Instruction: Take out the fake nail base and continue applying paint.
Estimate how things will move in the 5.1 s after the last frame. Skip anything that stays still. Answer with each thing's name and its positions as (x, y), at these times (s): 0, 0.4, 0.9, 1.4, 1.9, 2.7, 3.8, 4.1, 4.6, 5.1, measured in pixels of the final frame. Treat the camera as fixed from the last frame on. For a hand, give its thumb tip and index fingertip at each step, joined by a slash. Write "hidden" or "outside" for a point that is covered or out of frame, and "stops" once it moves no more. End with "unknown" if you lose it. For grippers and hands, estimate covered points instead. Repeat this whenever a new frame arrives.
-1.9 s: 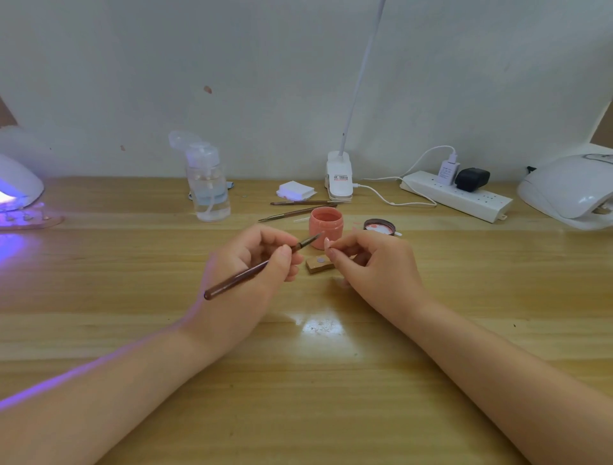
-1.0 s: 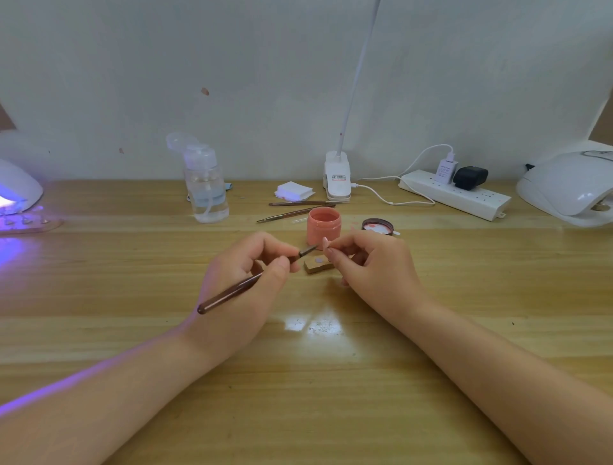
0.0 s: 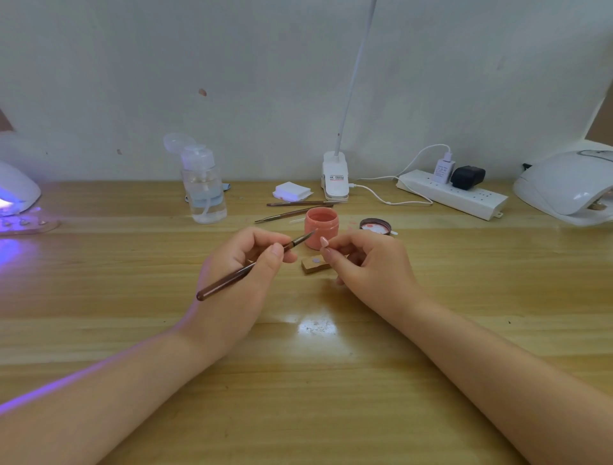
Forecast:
brown-handled nail brush: (257, 266) (266, 268) (262, 278) (268, 273) (255, 274) (281, 255) (274, 285) (269, 280) (304, 167) (302, 179)
left hand: (278, 248)/(294, 245) (288, 254)/(301, 246) (292, 260)/(306, 252) (292, 259)/(305, 252) (281, 254)/(294, 251) (301, 243)/(313, 230) (296, 265)/(310, 261) (294, 259)/(308, 262) (306, 172)/(310, 182) (303, 184)/(309, 189)

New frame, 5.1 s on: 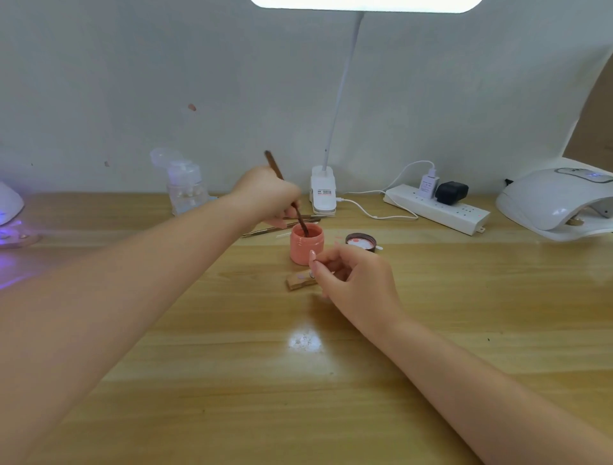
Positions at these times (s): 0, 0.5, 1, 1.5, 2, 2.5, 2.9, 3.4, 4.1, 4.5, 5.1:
brown-handled nail brush: (287, 195) (245, 198) (244, 251) (251, 284) (246, 278) (250, 281) (246, 274) (249, 282) (239, 272) (235, 264) (233, 264)
pink fake nail on metal peg: (312, 259) (311, 259) (312, 259) (311, 258) (312, 258) (314, 257) (313, 258) (314, 258) (315, 256) (296, 268) (297, 271)
left hand: (289, 200)/(295, 205) (250, 199)/(258, 204) (264, 244)/(266, 240) (271, 267)/(278, 275) (266, 259)/(274, 266) (271, 267)/(280, 264) (269, 260)/(278, 259) (270, 269)/(280, 271) (259, 256)/(265, 261) (246, 248)/(255, 248) (243, 249)/(253, 248)
right hand: (314, 263)/(313, 268) (313, 261)/(313, 269) (314, 260)/(313, 265) (314, 263)/(313, 264) (313, 262)/(311, 264) (313, 259)/(311, 262) (313, 259)/(313, 263) (314, 261)/(312, 263) (316, 260)/(314, 264) (299, 270)/(300, 281) (361, 268)/(381, 271)

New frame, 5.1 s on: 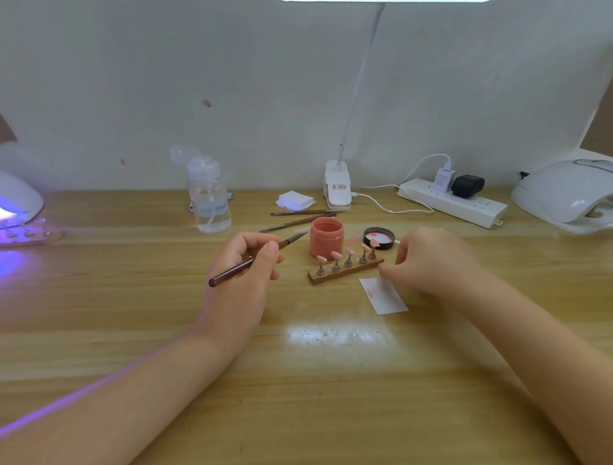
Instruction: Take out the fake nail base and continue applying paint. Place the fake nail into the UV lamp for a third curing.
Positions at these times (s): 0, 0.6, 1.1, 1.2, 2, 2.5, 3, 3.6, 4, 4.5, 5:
brown-handled nail brush: (259, 258) (259, 257) (250, 254) (250, 238) (500, 235) (475, 239) (480, 242) (471, 240) (473, 240) (480, 235) (334, 228)
pink fake nail on metal peg: (321, 265) (321, 265) (314, 245) (322, 225) outside hidden hidden hidden hidden hidden hidden
narrow rectangular wooden nail base: (346, 269) (346, 270) (349, 258) (355, 237) outside outside (609, 212) stops
left hand: (268, 243)/(278, 242) (268, 244)/(277, 242) (263, 237)/(272, 234) (262, 219)/(271, 217) (510, 225)/(516, 228) (482, 226)/(489, 227) (486, 229)/(496, 228) (477, 228)/(487, 226) (480, 228)/(488, 228) (490, 228)/(489, 223) (345, 231)/(354, 217)
right hand: (381, 262)/(401, 265) (371, 264)/(370, 246) (377, 267)/(386, 256) (387, 247)/(394, 237) outside outside (594, 224)/(606, 228) outside/(605, 153) (611, 167)/(600, 166) (551, 206)/(535, 207) (366, 233)/(321, 204)

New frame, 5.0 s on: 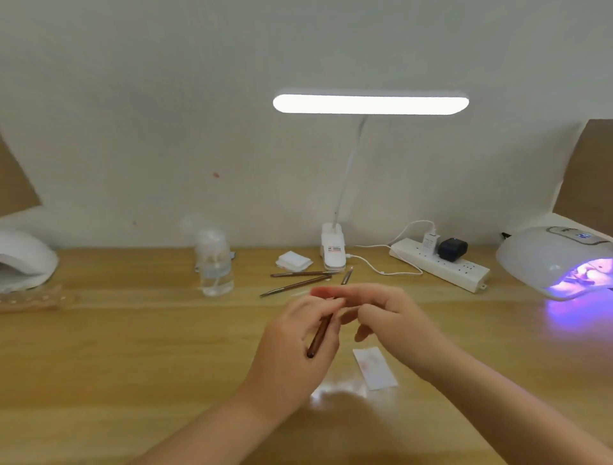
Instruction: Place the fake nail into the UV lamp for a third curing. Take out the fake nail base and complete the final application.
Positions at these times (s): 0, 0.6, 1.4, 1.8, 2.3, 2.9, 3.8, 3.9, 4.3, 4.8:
brown-handled nail brush: (329, 313) (201, 311) (202, 324) (273, 287) (376, 282) (308, 327) (267, 322) (267, 323) (270, 318) (292, 258)
rounded wooden nail base: (31, 302) (31, 302) (74, 302) (162, 330) (315, 355) (313, 361) stops
stained white wipe: (374, 368) (374, 368) (374, 368) (374, 368) (374, 368) (377, 368) (381, 367) (385, 369) (396, 343) hidden
clear fake nail on metal peg: hidden (59, 293) (101, 289) (188, 319) (350, 350) stops
left hand: (339, 316)/(347, 302) outside (39, 313)/(24, 282) (126, 335)/(126, 295) (288, 356)/(292, 315) (298, 346)/(296, 325) (271, 324)/(273, 307) (271, 325)/(274, 309) (275, 321)/(281, 310) (297, 257)/(301, 263)
right hand: (358, 313)/(318, 288) (200, 357)/(198, 291) (203, 353)/(195, 302) (280, 312)/(262, 267) (392, 304)/(371, 264) (338, 346)/(306, 304) (369, 372)/(369, 348) (371, 369)/(376, 354) (386, 335)/(377, 313) (339, 356)/(344, 337)

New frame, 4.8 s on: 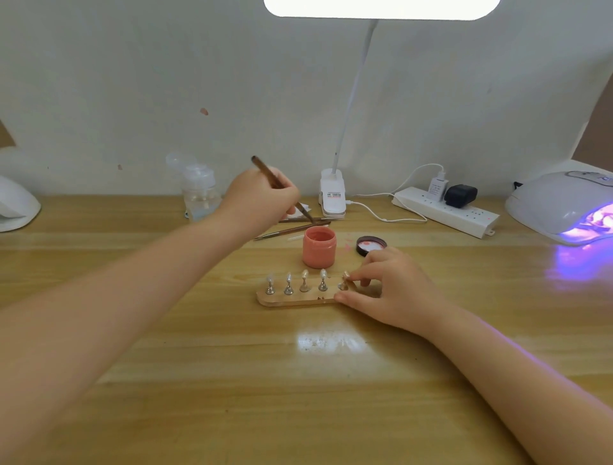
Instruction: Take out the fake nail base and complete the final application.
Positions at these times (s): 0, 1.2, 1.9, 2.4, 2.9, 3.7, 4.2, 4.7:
brown-handled nail brush: (284, 191) (259, 207) (277, 271) (285, 291) (280, 296) (267, 238) (308, 203) (268, 205)
clear fake nail on metal peg: (345, 281) (344, 278) (342, 260) (338, 262) (339, 262) (344, 257) stops
left hand: (289, 190)/(294, 197) (267, 207)/(272, 210) (296, 263)/(311, 254) (302, 277)/(319, 269) (296, 280)/(313, 276) (282, 231)/(297, 239) (313, 207)/(313, 213) (275, 207)/(277, 211)
right hand: (334, 294)/(340, 277) (344, 280)/(346, 282) (341, 266)/(338, 263) stops

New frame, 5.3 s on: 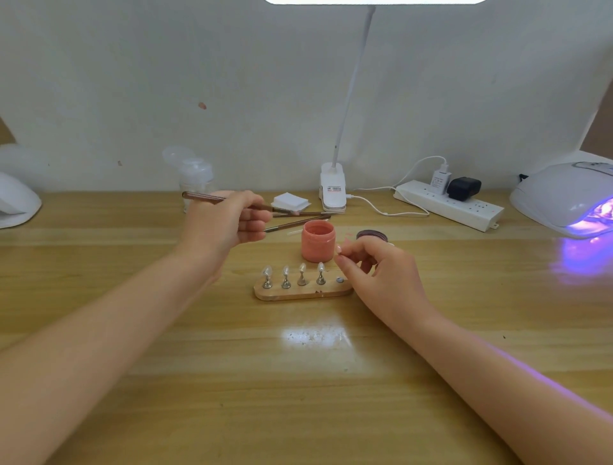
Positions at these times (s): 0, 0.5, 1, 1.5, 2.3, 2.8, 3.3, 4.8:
brown-handled nail brush: (239, 204) (284, 281) (281, 279) (273, 283) (276, 273) (269, 278) (266, 274) (250, 205)
left hand: (255, 199)/(263, 205) (306, 270)/(321, 254) (299, 267)/(313, 261) (293, 262)/(307, 264) (296, 258)/(308, 257) (290, 258)/(304, 262) (285, 258)/(303, 265) (260, 208)/(269, 209)

